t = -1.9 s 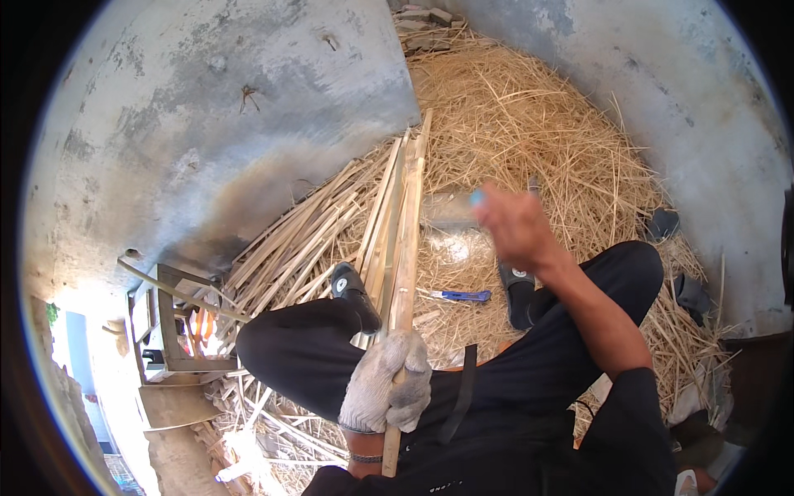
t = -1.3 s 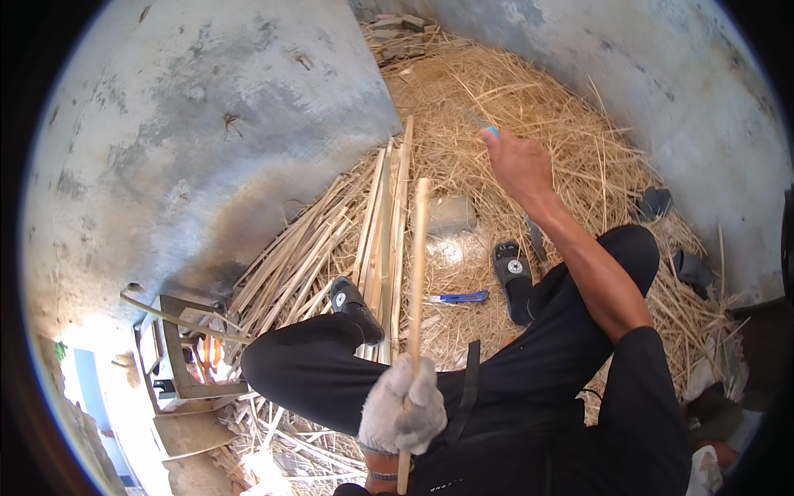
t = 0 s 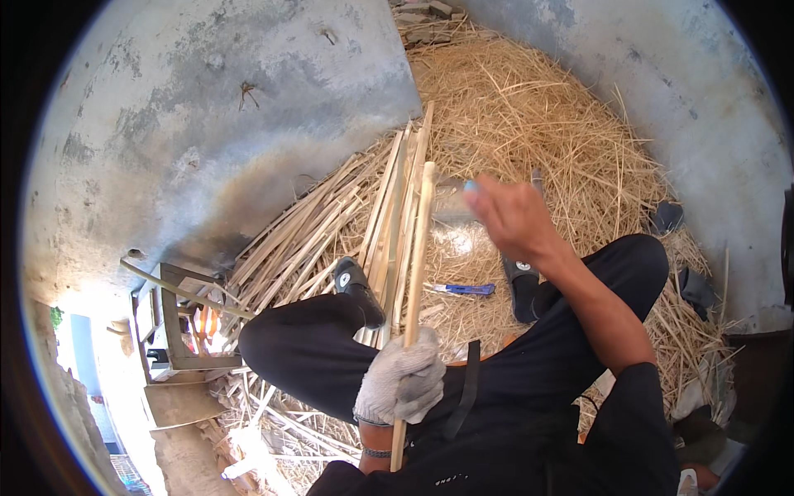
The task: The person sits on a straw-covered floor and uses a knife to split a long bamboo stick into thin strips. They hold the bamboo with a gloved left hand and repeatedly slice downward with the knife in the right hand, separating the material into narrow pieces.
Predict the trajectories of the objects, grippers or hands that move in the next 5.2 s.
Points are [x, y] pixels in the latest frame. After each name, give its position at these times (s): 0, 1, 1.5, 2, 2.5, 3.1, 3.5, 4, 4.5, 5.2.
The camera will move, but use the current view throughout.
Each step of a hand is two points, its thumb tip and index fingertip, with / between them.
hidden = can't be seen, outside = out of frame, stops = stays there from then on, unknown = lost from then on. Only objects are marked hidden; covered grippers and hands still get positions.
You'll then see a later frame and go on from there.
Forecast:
long flat bamboo stick: [414, 312] [424, 309] [419, 305] [454, 331] [425, 305] [444, 313] [436, 313] [437, 310] [423, 306] [437, 310]
knife with light blue handle: [470, 187] [498, 167] [455, 252] [536, 122] [466, 223] [535, 149] [479, 218] [501, 187] [476, 181] [484, 199]
left hand: [430, 346]/[418, 364] [433, 330]/[453, 344] [412, 338]/[432, 342] [440, 360]/[452, 366] [434, 340]/[440, 321] [460, 353]/[469, 339] [444, 345]/[452, 330] [445, 349]/[458, 339] [413, 336]/[439, 342] [424, 338]/[443, 354]
right hand: [467, 192]/[487, 205] [488, 176]/[503, 192] [449, 250]/[475, 243] [527, 127]/[536, 151] [456, 239]/[478, 230] [529, 157]/[529, 175] [463, 226]/[487, 221] [496, 189]/[509, 198] [462, 192]/[495, 193] [471, 212]/[500, 209]

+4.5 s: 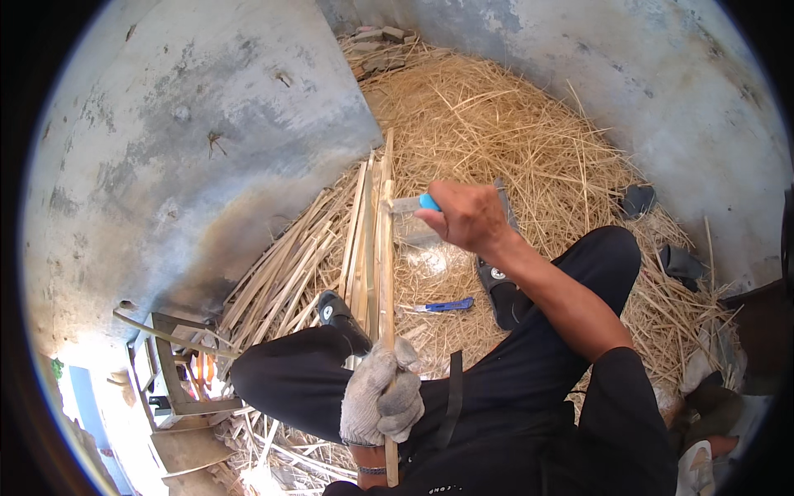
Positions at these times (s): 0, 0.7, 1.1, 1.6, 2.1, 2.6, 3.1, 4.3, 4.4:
long flat bamboo stick: [387, 325] [402, 327] [398, 325] [404, 330] [420, 317] [403, 313] [387, 338] [405, 340] [403, 337]
knife with light blue handle: [427, 202] [434, 219] [424, 209] [453, 175] [443, 252] [431, 203] [475, 148] [519, 124] [481, 169]
left hand: [381, 353]/[406, 356] [393, 354]/[413, 367] [389, 344]/[410, 359] [396, 345]/[408, 371] [399, 331]/[409, 381] [389, 326]/[402, 366] [370, 352]/[385, 389] [395, 355]/[411, 387] [401, 354]/[421, 378]
right hand: [413, 215]/[447, 211] [422, 232]/[452, 225] [407, 219]/[441, 212] [446, 178]/[464, 187] [434, 268]/[458, 254] [420, 219]/[451, 208] [467, 160]/[488, 160] [511, 127]/[521, 148] [470, 180]/[485, 184]

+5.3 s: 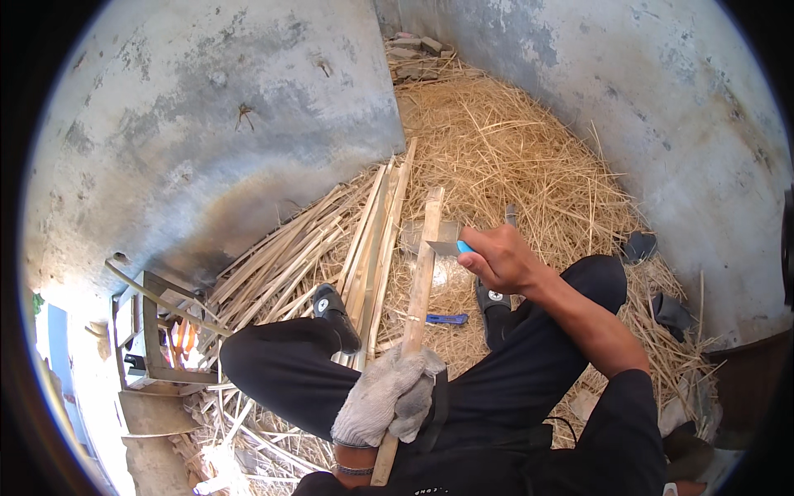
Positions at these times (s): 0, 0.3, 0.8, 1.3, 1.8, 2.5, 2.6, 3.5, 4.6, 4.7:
long flat bamboo stick: [414, 332] [456, 350] [426, 304] [365, 311] [425, 343] [390, 384] [358, 367] [437, 297] [395, 273] [389, 268]
knife with light blue handle: [463, 248] [508, 159] [446, 274] [489, 199] [489, 299] [474, 247] [475, 251] [494, 215] [529, 127] [522, 151]
left hand: [415, 355]/[435, 365] [447, 373]/[453, 389] [421, 320]/[441, 337] [303, 453]/[244, 380] [406, 455]/[399, 444] [394, 437]/[394, 450] [385, 440]/[379, 456] [481, 484]/[499, 444] [397, 286]/[407, 306] [391, 282]/[406, 301]
right hand: [454, 258]/[471, 252] [502, 164]/[517, 184] [435, 271]/[431, 253] [475, 212]/[474, 186] [465, 312]/[471, 290] [464, 257]/[475, 257] [460, 256]/[474, 255] [479, 209]/[452, 230] [517, 138]/[527, 153] [509, 160]/[518, 174]

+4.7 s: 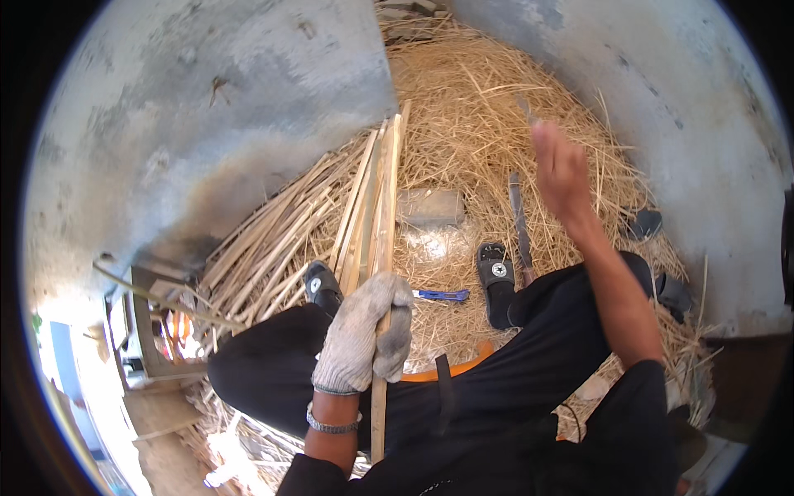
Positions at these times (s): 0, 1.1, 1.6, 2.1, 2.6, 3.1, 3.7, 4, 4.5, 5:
long flat bamboo stick: [385, 265] [415, 303] [406, 306] [408, 296] [408, 301] [417, 304] [420, 308] [412, 305] [418, 312] [397, 324]
knife with light blue handle: [536, 124] [442, 265] [551, 97] [430, 232] [440, 237] [474, 201] [475, 181] [445, 227] [445, 233] [581, 78]
left hand: [388, 281]/[406, 302] [394, 309]/[414, 356] [387, 311]/[408, 354] [390, 308]/[413, 353] [386, 312]/[403, 366] [409, 318]/[423, 353] [408, 322]/[418, 366] [394, 311]/[409, 353] [405, 327]/[421, 365] [394, 344]/[410, 378]
right hand: [522, 134]/[530, 149] [430, 285]/[460, 262] [537, 113]/[541, 125] [456, 202]/[474, 194] [435, 252]/[461, 240] [472, 209]/[491, 210] [470, 192]/[483, 200] [432, 242]/[460, 229] [446, 238]/[472, 229] [563, 89]/[565, 106]

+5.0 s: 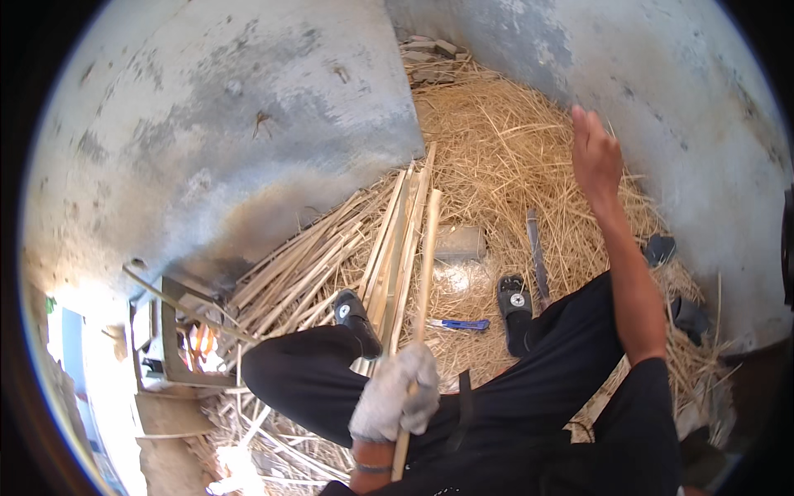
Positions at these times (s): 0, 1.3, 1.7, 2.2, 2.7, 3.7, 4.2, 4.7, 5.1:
long flat bamboo stick: [419, 330] [453, 300] [487, 318] [450, 300] [438, 311] [431, 317] [421, 316] [426, 315] [453, 328]
knife with light blue handle: [578, 114] [488, 233] [555, 122] [503, 184] [471, 238] [482, 188] [463, 250] [490, 205] [535, 144]
left hand: [416, 347]/[428, 378] [466, 317]/[470, 330] [488, 332]/[480, 349] [438, 327]/[452, 356] [436, 334]/[449, 359] [418, 332]/[429, 375] [403, 327]/[416, 370] [410, 326]/[423, 371] [424, 345]/[437, 394]
right hand: [563, 126]/[566, 142] [486, 232]/[501, 229] [554, 136]/[552, 149] [491, 198]/[512, 204] [471, 227]/[494, 226] [485, 185]/[504, 189] [452, 264]/[481, 254] [483, 206]/[499, 214] [520, 146]/[536, 169]

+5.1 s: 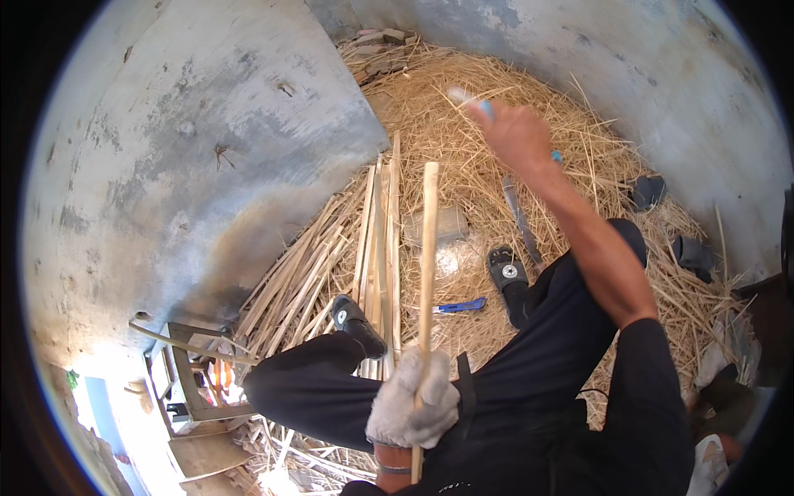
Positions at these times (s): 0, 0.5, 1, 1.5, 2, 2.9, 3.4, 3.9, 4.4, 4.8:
long flat bamboo stick: [426, 320] [409, 319] [395, 316] [447, 326] [401, 324] [412, 321] [407, 327] [428, 334] [410, 316] [413, 322]
knife with light blue handle: [485, 109] [429, 234] [457, 173] [468, 117] [433, 229] [434, 203] [445, 216] [503, 82] [430, 224] [474, 150]
left hand: [399, 342]/[419, 390] [393, 333]/[419, 365] [392, 331]/[421, 345] [442, 350]/[454, 368] [399, 343]/[420, 370] [420, 344]/[435, 361] [413, 349]/[431, 367] [431, 359]/[442, 376] [395, 329]/[418, 372] [406, 340]/[420, 381]
right hand: [468, 115]/[493, 135] [418, 248]/[444, 231] [451, 179]/[469, 183] [456, 128]/[481, 147] [423, 247]/[450, 233] [421, 218]/[456, 206] [433, 223]/[460, 214] [496, 94]/[509, 112] [419, 234]/[449, 223] [464, 155]/[484, 171]

